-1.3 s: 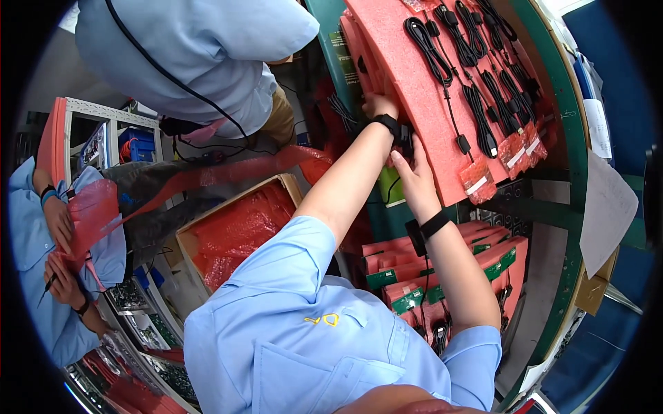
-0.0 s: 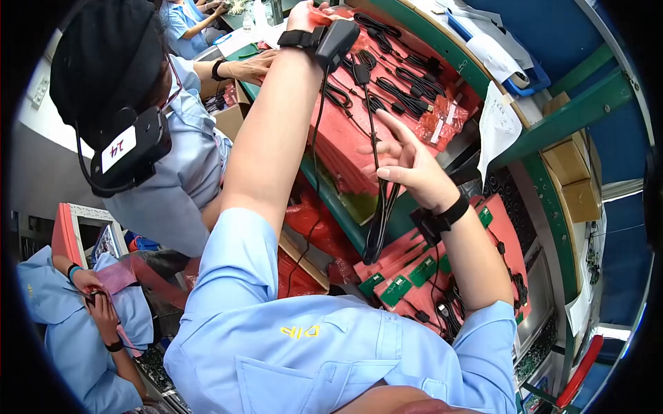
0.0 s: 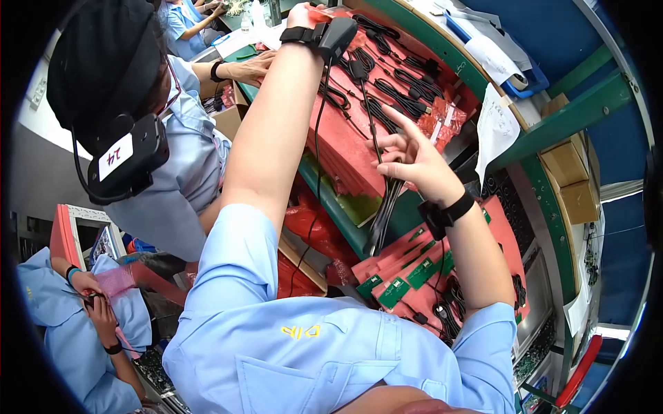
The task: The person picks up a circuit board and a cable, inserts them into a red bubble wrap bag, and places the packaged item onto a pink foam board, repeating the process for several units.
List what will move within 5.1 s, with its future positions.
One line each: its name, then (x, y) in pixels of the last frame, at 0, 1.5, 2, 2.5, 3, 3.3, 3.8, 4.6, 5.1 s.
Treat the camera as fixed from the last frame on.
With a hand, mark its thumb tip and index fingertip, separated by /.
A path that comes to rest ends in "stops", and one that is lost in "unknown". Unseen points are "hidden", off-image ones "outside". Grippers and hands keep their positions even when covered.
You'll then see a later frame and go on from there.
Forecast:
cardboard box of red bubble bags: (297, 264) (271, 310) (271, 299) (265, 276) (253, 257) (256, 246) (197, 275) stops
black cable with green circuit board: hidden hidden hidden (365, 318) (365, 318) (365, 318) (365, 318) (366, 312) (325, 374)
left hand: (318, 7)/(330, 14) (298, 327)/(299, 320) (295, 325)/(288, 316) (261, 346)/(256, 341) (249, 346)/(246, 342) (245, 339)/(243, 335) (308, 336)/(305, 321) (331, 332)/(344, 309) (325, 358)/(317, 358)
right hand: (388, 157)/(380, 121) outside outside (441, 407)/(448, 396) (405, 401)/(411, 396) (382, 392)/(387, 388) (364, 350)/(364, 349) (358, 312)/(359, 312) (322, 380)/(323, 374)

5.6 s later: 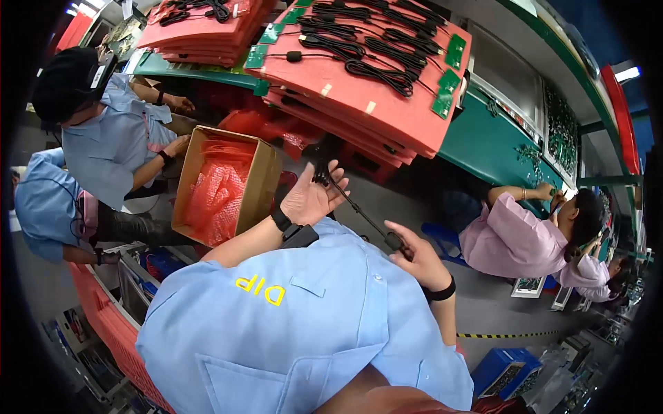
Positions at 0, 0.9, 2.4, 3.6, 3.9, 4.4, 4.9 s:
black cable with green circuit board: (357, 209) (367, 79) (369, 74) stops
red bubble wrap bag: hidden hidden hidden hidden (209, 189) (183, 192) (367, 108)
left hand: (317, 165)/(338, 167) (324, 52)/(288, 44) (350, 83)/(318, 58) (256, 185)/(250, 171) (211, 181)/(204, 178) (188, 194)/(186, 189) (348, 143)/(366, 121)
right hand: (394, 260)/(388, 233) (428, 106)/(428, 96) (434, 98)/(429, 83) (301, 123)/(289, 117) (297, 131)/(287, 124) (283, 133)/(273, 127) (381, 116)/(376, 100)

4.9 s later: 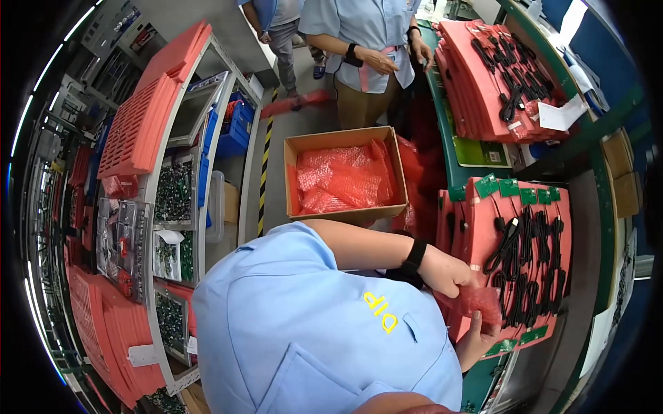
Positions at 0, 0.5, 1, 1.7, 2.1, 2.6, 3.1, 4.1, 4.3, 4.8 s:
black cable with green circuit board: (490, 264) (490, 264) (490, 264) (490, 264) (489, 269) (478, 279) (478, 269) stops
red bubble wrap bag: (479, 302) (467, 372) (502, 267) (495, 322) (463, 332) (458, 340) (465, 342) (481, 332) (483, 332) (475, 336)
left hand: (453, 303)/(471, 307) (459, 371)/(464, 371) (505, 270)/(509, 269) (500, 319)/(504, 321) (473, 328)/(473, 334) (475, 333)/(476, 340) (472, 335)/(479, 342) (483, 329)/(481, 337) (490, 329)/(491, 335) (482, 333)/(482, 335)
right hand: (475, 311)/(484, 303) (468, 379)/(474, 381) (503, 352)/(507, 351) (475, 335)/(496, 331) (524, 322)/(527, 319) (504, 336)/(504, 333) (498, 333)/(497, 332) (477, 340)/(483, 340) (478, 337)/(479, 342) (488, 337)/(494, 332)

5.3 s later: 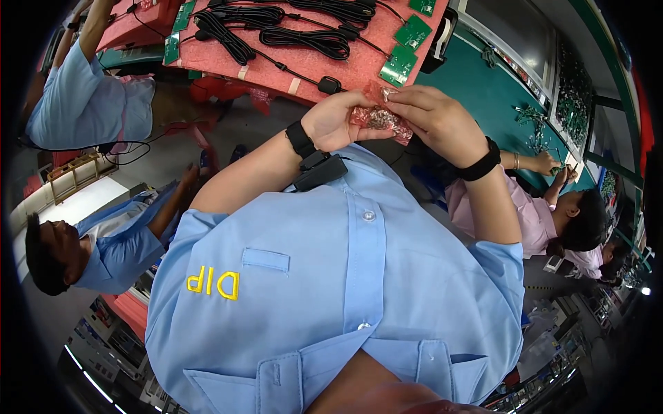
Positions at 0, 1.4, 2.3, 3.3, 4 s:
black cable with green circuit board: (295, 75) (297, 71) (294, 73) (330, 71) (320, 73)
red bubble wrap bag: (381, 116) (395, 100) (386, 95) (418, 120) (424, 112)
strip of white tape: hidden (456, 72) (380, 93) (414, 126) hidden
left hand: (374, 92)/(391, 98) (390, 88)/(400, 90) (373, 94)/(382, 87) (314, 156)/(322, 146) (311, 210)/(305, 204)
right hand: (410, 122)/(393, 104) (451, 79)/(447, 78) (389, 114)/(402, 64) (414, 113)/(427, 99) (420, 130)/(425, 102)

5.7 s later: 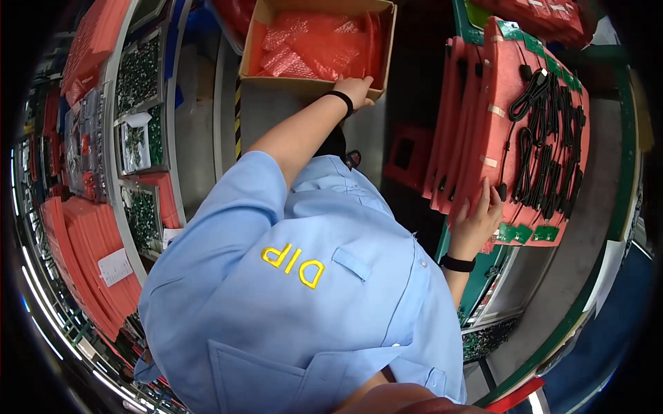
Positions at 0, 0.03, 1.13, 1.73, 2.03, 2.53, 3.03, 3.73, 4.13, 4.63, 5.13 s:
cardboard box of red bubble bags: (317, 46) (326, 45) (386, 1) (466, 20) stops
black cable with green circuit board: (523, 184) (523, 184) (523, 184) (523, 184) (523, 184) (523, 184) (523, 184) (539, 154) (557, 161) (544, 158) (537, 152)
red bubble wrap bag: hidden hidden hidden (390, 8) (394, 2) (348, 28) outside (517, 195) (503, 211) (511, 202) (520, 200)
left hand: (364, 88)/(360, 80) (367, 86)/(365, 77) (377, 49)/(375, 43) (387, 15)/(388, 10) (387, 4)/outside (359, 46)/(352, 41) outside (546, 196)/(538, 204) (535, 207)/(531, 214) (545, 197)/(544, 209) (551, 200)/(544, 214)
right hand: (472, 200)/(490, 180) (471, 200)/(488, 179) (514, 156)/(522, 146) (544, 142)/(550, 134) (549, 207)/(555, 203) (551, 235)/(554, 230) (555, 222)/(555, 222) (559, 211)/(561, 212) (573, 221)/(573, 215) (557, 215)/(556, 208) (552, 233)/(563, 230)

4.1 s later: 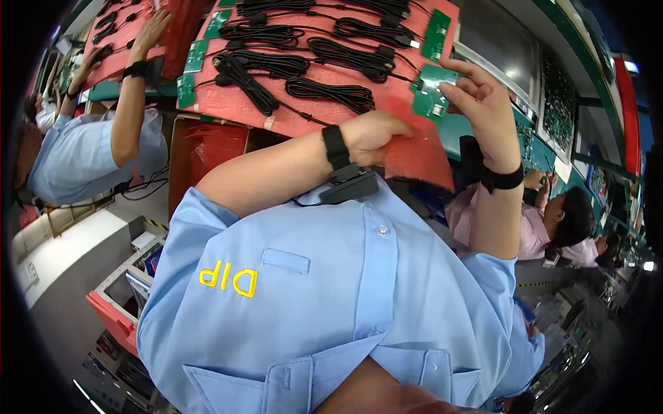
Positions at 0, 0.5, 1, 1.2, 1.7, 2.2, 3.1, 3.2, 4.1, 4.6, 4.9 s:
black cable with green circuit board: (354, 96) (357, 91) (350, 90) (353, 86) (353, 91) (353, 92) (352, 95) (352, 95) (349, 97) (385, 103) (390, 100)
red bubble wrap bag: (416, 148) (406, 142) (411, 119) (417, 115) (420, 103) (418, 112) (426, 111) (427, 110) (422, 109) (441, 127) (424, 132)
strip of white tape: hidden hidden hidden hidden hidden hidden (441, 80) (435, 90) (423, 106) (446, 124) (432, 130)
left hand: (416, 123)/(426, 126) (405, 113)/(423, 107) (414, 90)/(431, 102) (417, 95)/(434, 108) (412, 92)/(428, 101) (412, 85)/(433, 98) (426, 94)/(433, 98) (426, 94)/(433, 100) (419, 103)/(428, 102) (418, 137)/(426, 139) (198, 143)/(198, 139)
right hand: (446, 85)/(440, 67) (435, 96)/(427, 83) (457, 107)/(460, 85) (434, 137)/(434, 124) (431, 103)/(436, 92) (441, 124)/(427, 108) (450, 84)/(444, 84) (438, 98)/(435, 98) (442, 113)/(461, 81) (440, 141)/(445, 113) (446, 139)/(450, 117)

